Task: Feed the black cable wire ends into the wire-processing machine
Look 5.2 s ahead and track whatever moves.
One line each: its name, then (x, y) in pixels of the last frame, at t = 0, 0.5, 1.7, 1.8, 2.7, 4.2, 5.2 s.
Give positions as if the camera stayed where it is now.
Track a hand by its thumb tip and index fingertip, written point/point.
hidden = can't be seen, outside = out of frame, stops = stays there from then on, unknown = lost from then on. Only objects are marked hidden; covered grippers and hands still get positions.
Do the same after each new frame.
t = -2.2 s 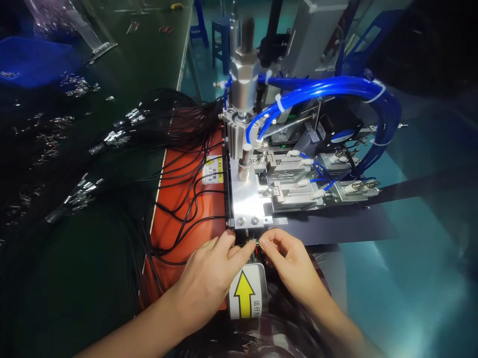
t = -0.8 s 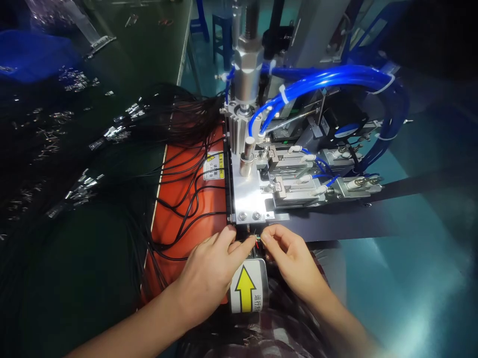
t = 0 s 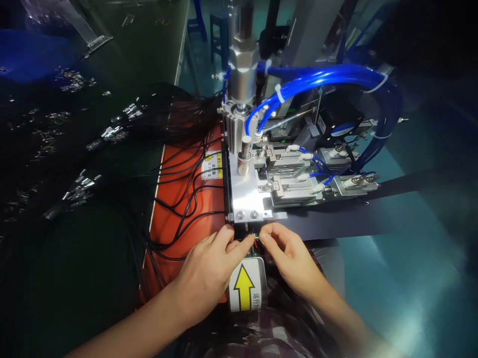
black cable with colored wire ends: (254, 240) (254, 240) (254, 239) (254, 239) (254, 239) (252, 238) (243, 276)
left hand: (235, 249)/(252, 236) (234, 251)/(253, 236) (236, 250)/(253, 236) (236, 250)/(252, 236) (236, 249)/(253, 236) (232, 251)/(249, 240) (267, 277)/(267, 279)
right hand: (261, 231)/(263, 242) (257, 231)/(265, 248) (261, 232)/(262, 241) (262, 232)/(262, 241) (260, 231)/(262, 242) (261, 231)/(261, 239) (275, 271)/(276, 282)

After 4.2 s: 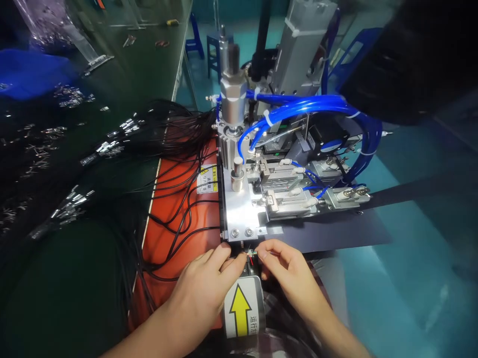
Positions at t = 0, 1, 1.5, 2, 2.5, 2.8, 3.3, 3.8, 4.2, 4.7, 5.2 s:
black cable with colored wire ends: (249, 256) (239, 301) (249, 297) (238, 304) (247, 290) (248, 285) stops
left hand: (228, 270)/(245, 258) (264, 301)/(264, 303) (258, 300)/(252, 303) (259, 303)/(256, 310) (257, 286)/(252, 292) (257, 285)/(252, 292) (256, 286)/(253, 290) (257, 287)/(254, 292) (256, 283)/(252, 287) (261, 290)/(255, 299) (260, 283)/(249, 293)
right hand: (257, 249)/(258, 257) (271, 294)/(273, 307) (267, 282)/(268, 291) (260, 285)/(266, 303) (255, 285)/(261, 294) (252, 283)/(258, 293) (253, 283)/(259, 295) (253, 284)/(258, 293) (253, 286)/(258, 294) (259, 283)/(263, 298) (260, 278)/(259, 283)

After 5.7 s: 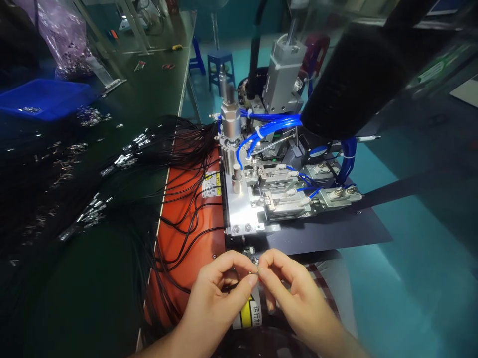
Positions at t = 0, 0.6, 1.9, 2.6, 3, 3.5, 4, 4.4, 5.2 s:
black cable with colored wire ends: (248, 276) (250, 253) (254, 254) (251, 252) (248, 250) stops
left hand: (261, 275)/(257, 275) (237, 259)/(249, 259) (239, 263)/(253, 250) (238, 261)/(250, 254) (235, 260)/(248, 256) (235, 258)/(248, 256) (232, 260)/(247, 254) stops
right hand: (259, 265)/(261, 280) (259, 246)/(265, 258) (259, 246)/(261, 255) (259, 244)/(259, 249) (252, 243)/(256, 252) (251, 244)/(254, 254) (255, 242)/(258, 255) (253, 257)/(256, 269) (255, 246)/(259, 256)

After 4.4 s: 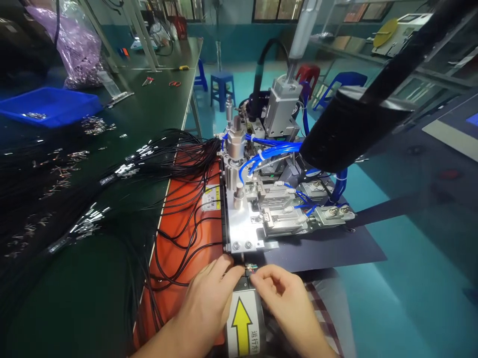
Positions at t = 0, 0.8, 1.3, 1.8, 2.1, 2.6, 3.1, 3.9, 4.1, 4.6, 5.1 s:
black cable with colored wire ends: (247, 271) (247, 267) (247, 267) (250, 266) (250, 266) (235, 271) (231, 273) hidden hidden hidden hidden
black cable with colored wire ends: hidden hidden hidden hidden hidden hidden hidden outside (242, 340) (267, 322) (264, 304)
left hand: (231, 279)/(246, 273) (232, 280)/(247, 271) (233, 279)/(245, 269) (233, 286)/(251, 268) (233, 285)/(252, 271) (199, 309)/(213, 277) (193, 312)/(210, 276) outside (206, 345)/(210, 357) (273, 327)/(273, 328) (276, 312)/(272, 300)
right hand: (252, 276)/(255, 289) (255, 263)/(258, 274) (254, 258)/(258, 275) (255, 257)/(257, 273) (256, 261)/(257, 274) (256, 264)/(256, 274) (281, 276)/(273, 285) (303, 292)/(295, 299) (279, 343)/(276, 321) (273, 319)/(276, 324) (268, 307)/(269, 315)

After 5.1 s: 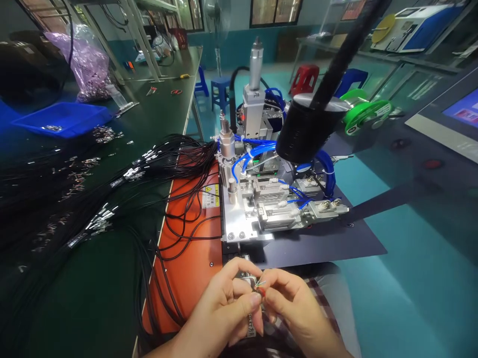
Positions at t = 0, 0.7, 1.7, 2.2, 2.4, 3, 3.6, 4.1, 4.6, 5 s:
black cable with colored wire ends: (255, 286) (249, 285) (251, 288) (257, 300) (260, 312) (254, 296) (257, 297) (254, 293) (254, 296) (251, 290)
left hand: (264, 291)/(263, 282) (251, 271)/(249, 287) (258, 279)/(248, 289) (265, 298)/(255, 300) (270, 312)/(258, 312) (257, 291)/(251, 299) (262, 292)/(255, 298) (259, 288)/(251, 297) (260, 291)/(251, 302) (258, 284)/(249, 297)
right hand: (258, 288)/(261, 297) (253, 286)/(256, 303) (258, 282)/(262, 295) (261, 296)/(266, 304) (264, 302)/(269, 311) (264, 296)/(264, 303) (270, 301)/(267, 314) (263, 291)/(263, 302) (261, 291)/(267, 307) (255, 288)/(254, 291)

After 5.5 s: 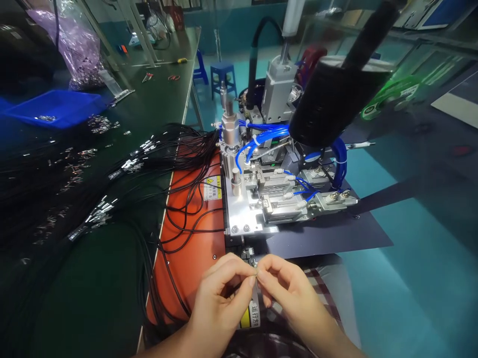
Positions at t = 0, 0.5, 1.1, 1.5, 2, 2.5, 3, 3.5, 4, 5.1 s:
black cable with colored wire ends: (252, 276) (253, 270) (252, 251) stops
left hand: (257, 277)/(260, 286) (254, 270)/(249, 273) (228, 261)/(251, 249) (227, 260)/(250, 249) (227, 260)/(249, 249) (225, 263)/(247, 251) (228, 265)/(247, 253) (227, 264)/(247, 253) (225, 263)/(246, 253) (230, 262)/(247, 253)
right hand: (256, 268)/(261, 285) (261, 261)/(266, 276) (256, 245)/(259, 254) (256, 247)/(259, 256) (256, 247)/(259, 256) (256, 246)/(256, 255) (259, 248)/(257, 257) (259, 247)/(258, 256) (261, 245)/(260, 255) (255, 253)/(254, 263)

